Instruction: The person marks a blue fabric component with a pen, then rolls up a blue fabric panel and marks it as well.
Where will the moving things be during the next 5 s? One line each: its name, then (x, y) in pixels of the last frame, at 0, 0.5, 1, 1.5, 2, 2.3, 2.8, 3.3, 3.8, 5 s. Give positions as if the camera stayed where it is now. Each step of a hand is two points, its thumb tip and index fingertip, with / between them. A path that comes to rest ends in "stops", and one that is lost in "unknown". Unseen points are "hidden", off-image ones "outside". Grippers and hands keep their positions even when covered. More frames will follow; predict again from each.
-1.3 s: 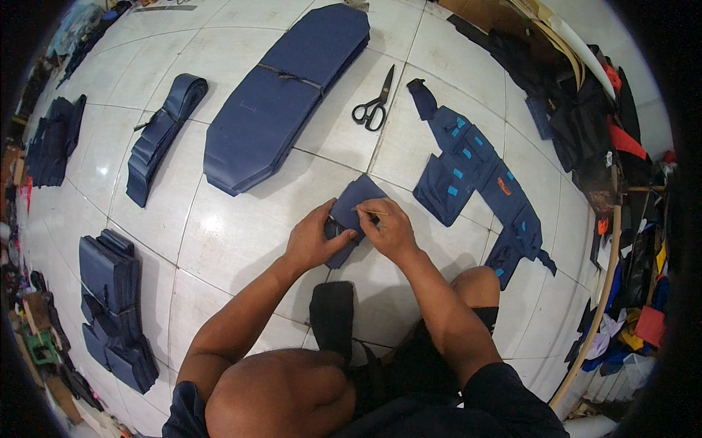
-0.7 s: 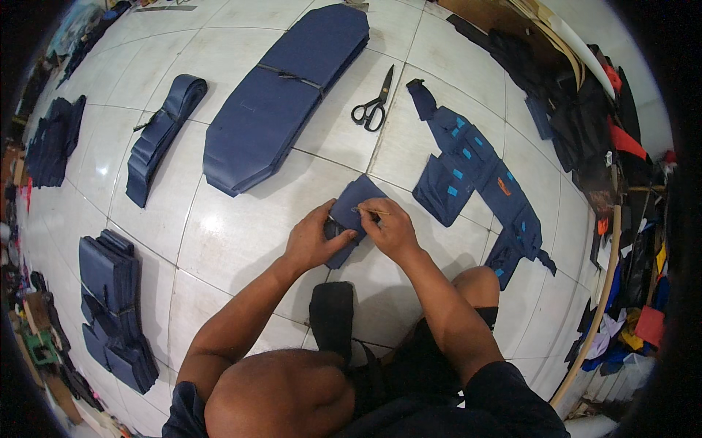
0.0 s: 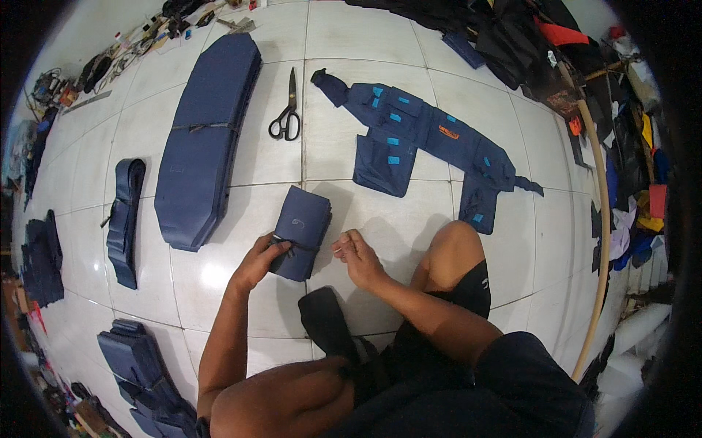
small tied bundle of blue fabric: (299, 233) (300, 234) (307, 236) (303, 230) (290, 224) stops
thin yellow pen: (347, 245) (351, 228) (337, 249) (344, 235) (353, 220) (312, 204) (310, 201) (309, 205) (356, 220) (343, 210)
left hand: (285, 243)/(283, 235) (288, 245)/(285, 235) (298, 247)/(296, 241) (292, 240)/(290, 228) (275, 232)/(270, 214) (275, 230)/(272, 213) (275, 231)/(272, 216) (275, 232)/(271, 217) (265, 233)/(266, 218) (300, 251)/(265, 210)
right hand: (342, 239)/(338, 237) (351, 222)/(341, 220) (334, 242)/(331, 230) (325, 243)/(325, 229) (344, 216)/(334, 209) (308, 209)/(305, 201) (300, 208)/(300, 204) (301, 212)/(299, 207) (341, 222)/(335, 221) (327, 216)/(328, 210)

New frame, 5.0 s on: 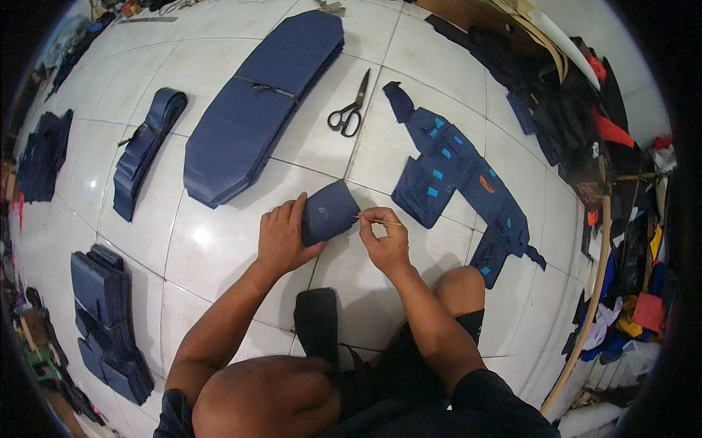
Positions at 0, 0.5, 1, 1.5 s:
thin yellow pen: (380, 221) (350, 233) (350, 232) (355, 226)
right hand: (362, 221)/(365, 216) (335, 236)/(336, 229) (337, 234)/(338, 229) (345, 229)/(350, 224)

